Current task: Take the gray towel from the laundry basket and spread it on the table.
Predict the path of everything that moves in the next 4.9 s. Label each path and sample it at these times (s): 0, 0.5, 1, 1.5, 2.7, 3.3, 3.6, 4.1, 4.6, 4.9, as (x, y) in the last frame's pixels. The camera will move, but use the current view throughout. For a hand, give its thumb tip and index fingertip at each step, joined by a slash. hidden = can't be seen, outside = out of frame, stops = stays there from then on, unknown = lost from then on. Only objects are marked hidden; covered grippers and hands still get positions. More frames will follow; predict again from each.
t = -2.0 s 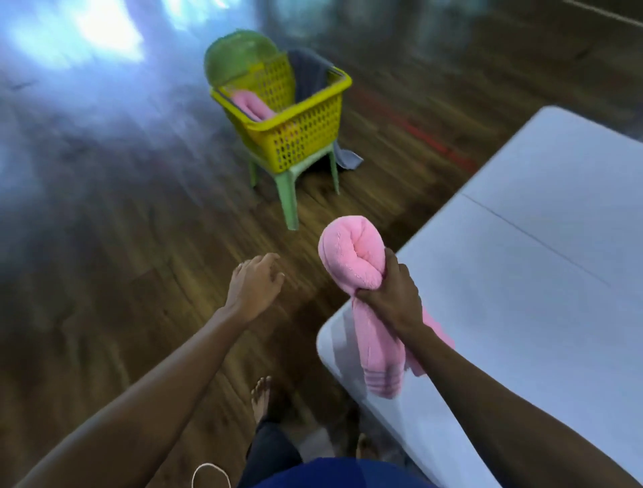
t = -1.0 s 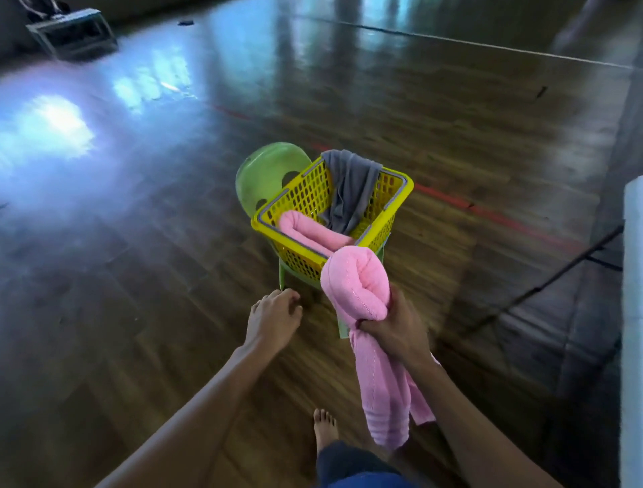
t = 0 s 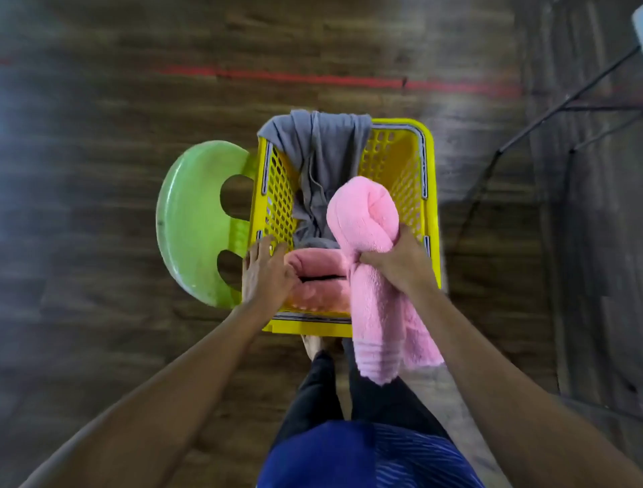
rolled pink towel: (375, 274) (330, 276) (330, 273) (341, 274) (344, 254) stops
gray towel: (320, 161) (320, 161) (320, 161) (320, 161) (320, 161) (320, 161) (320, 161) (313, 142) (309, 152) (316, 133)
left hand: (285, 269)/(284, 247) (254, 266)/(253, 246) (262, 272)/(257, 248) (309, 253)/(317, 246) outside (446, 121)/(448, 119) (410, 144)/(407, 140) (349, 107)/(349, 111) (319, 117)/(320, 119) (342, 90)/(346, 91)
right hand: (357, 257)/(390, 230) (331, 299)/(321, 246) (329, 299)/(328, 245) (363, 265)/(363, 255) outside (497, 88)/(488, 89) (423, 96)/(415, 101) (344, 87)/(341, 96) (321, 108)/(319, 113) (347, 82)/(346, 84)

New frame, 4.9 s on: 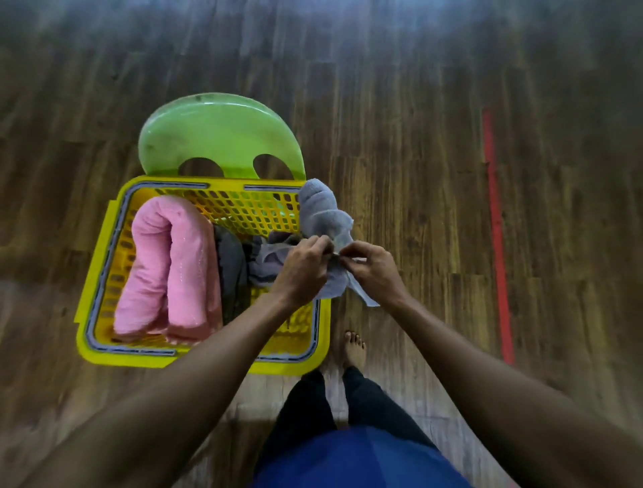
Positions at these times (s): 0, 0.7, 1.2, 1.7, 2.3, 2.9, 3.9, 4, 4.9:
gray towel: (327, 241) (338, 260) (330, 263) (326, 261) (329, 251) (329, 253) (344, 238) (352, 235) (367, 229)
left hand: (328, 253)/(328, 258) (335, 283)/(328, 294) (290, 297)/(294, 300) (306, 250)/(297, 265) (289, 264)/(287, 276) (337, 189)/(342, 207) (387, 114)/(379, 135) (371, 115)/(360, 132) (430, 138)/(414, 138)
right hand: (341, 260)/(336, 258) (344, 279)/(344, 288) (348, 276)/(346, 280) (334, 269)/(336, 258) (323, 238)/(330, 253) (344, 237)/(351, 240) (416, 145)/(428, 186) (440, 125)/(457, 172) (511, 97)/(493, 125)

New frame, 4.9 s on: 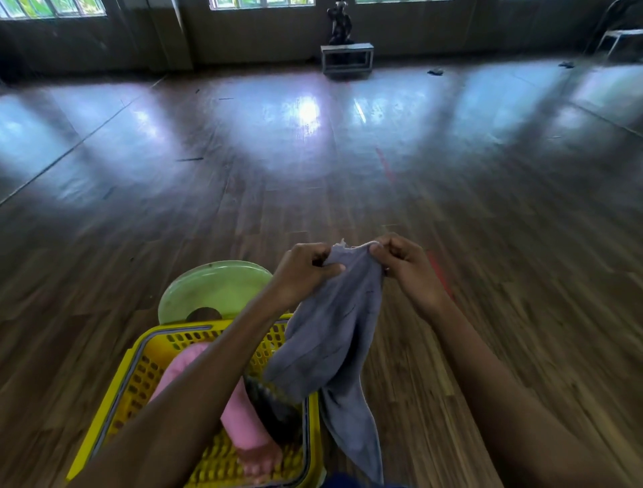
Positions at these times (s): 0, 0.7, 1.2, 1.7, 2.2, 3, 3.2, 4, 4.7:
gray towel: (334, 334) (331, 338) (346, 344) (357, 332) (359, 344) (370, 335) (377, 329) (400, 361) outside
left hand: (344, 266)/(338, 268) (347, 268)/(350, 280) (350, 269)/(357, 279) (334, 282)/(328, 298) (355, 269)/(356, 282) (365, 265)/(362, 275) (377, 261)/(375, 271) (438, 285)/(441, 297) outside
right hand: (372, 246)/(371, 257) (384, 243)/(380, 247) (358, 268)/(362, 274) (405, 248)/(395, 253) (362, 281)/(363, 280) (381, 264)/(374, 254) (389, 262)/(389, 266) (437, 311)/(433, 305) outside

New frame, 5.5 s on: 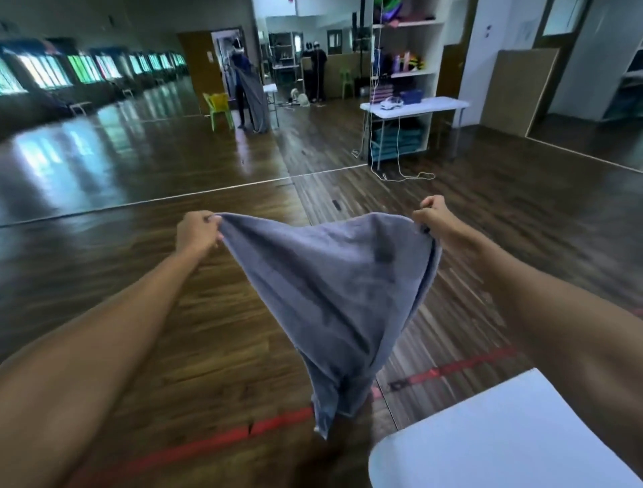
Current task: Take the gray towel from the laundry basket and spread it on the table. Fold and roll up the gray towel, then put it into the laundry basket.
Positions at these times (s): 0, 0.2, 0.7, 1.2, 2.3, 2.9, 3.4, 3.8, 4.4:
gray towel: (337, 292) (351, 298) (400, 379) outside outside outside outside hidden hidden
left hand: (216, 219)/(224, 228) (207, 243)/(215, 250) (257, 339)/(255, 333) outside outside outside unknown
right hand: (415, 220)/(422, 208) (454, 229)/(443, 225) (614, 306)/(609, 302) outside outside outside unknown

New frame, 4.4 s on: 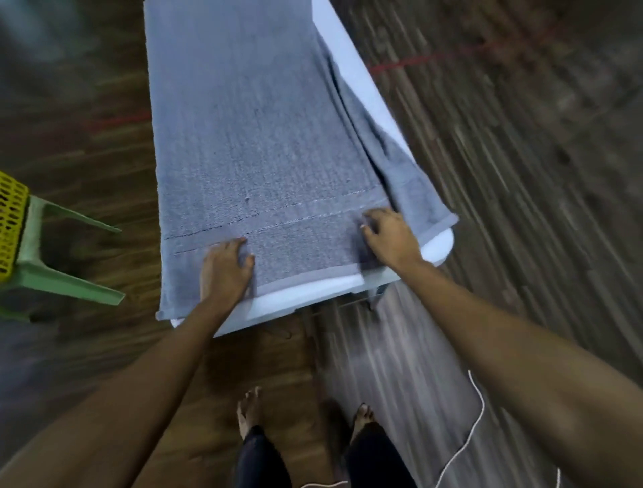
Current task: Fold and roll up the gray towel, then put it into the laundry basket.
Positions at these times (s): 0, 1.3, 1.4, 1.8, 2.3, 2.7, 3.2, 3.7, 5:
gray towel: (266, 146) (286, 104) (286, 104) (283, 99) (295, 93) (301, 86) (284, 98) (271, 99) (267, 121)
left hand: (250, 255)/(243, 241) (404, 167)/(406, 174) (409, 174)/(412, 174) (435, 167)/(419, 174) (459, 169)/(453, 173) (443, 139)/(435, 142) (449, 152)/(440, 150) (403, 75)/(394, 69) (376, 13)/(370, 22)
right hand: (364, 226)/(366, 213) (407, 148)/(398, 157) (403, 146)/(397, 156) (422, 149)/(402, 151) (416, 130)/(411, 135) (427, 123)/(419, 130) (388, 72)/(384, 73) (392, 57)/(388, 60) outside/(337, 0)

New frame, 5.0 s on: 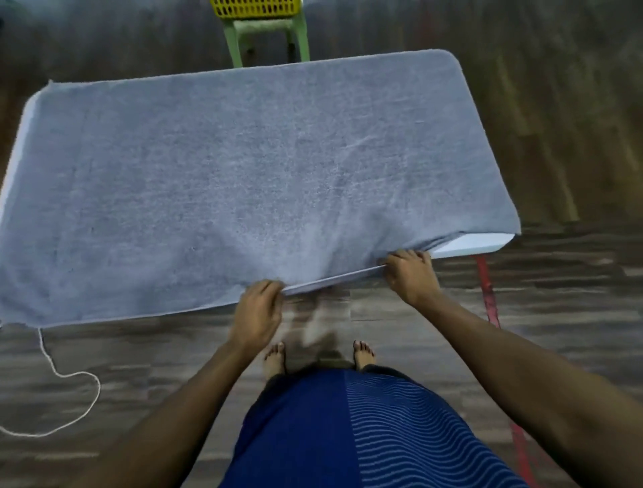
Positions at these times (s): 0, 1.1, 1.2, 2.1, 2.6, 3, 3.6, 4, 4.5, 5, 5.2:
gray towel: (266, 181) (279, 182) (280, 183) (262, 188) stops
left hand: (280, 294)/(285, 289) (448, 272)/(450, 267) (446, 273)/(447, 269) (226, 254)/(233, 252) outside outside outside outside (32, 69)/(52, 66) (66, 57)/(59, 54) (93, 28)/(87, 27)
right hand: (387, 274)/(384, 266) (527, 266)/(517, 260) (529, 271)/(521, 265) (289, 224)/(288, 228) (18, 270)/(17, 275) outside outside outside (25, 132)/(45, 132) (50, 90)/(58, 93) (75, 68)/(81, 73)

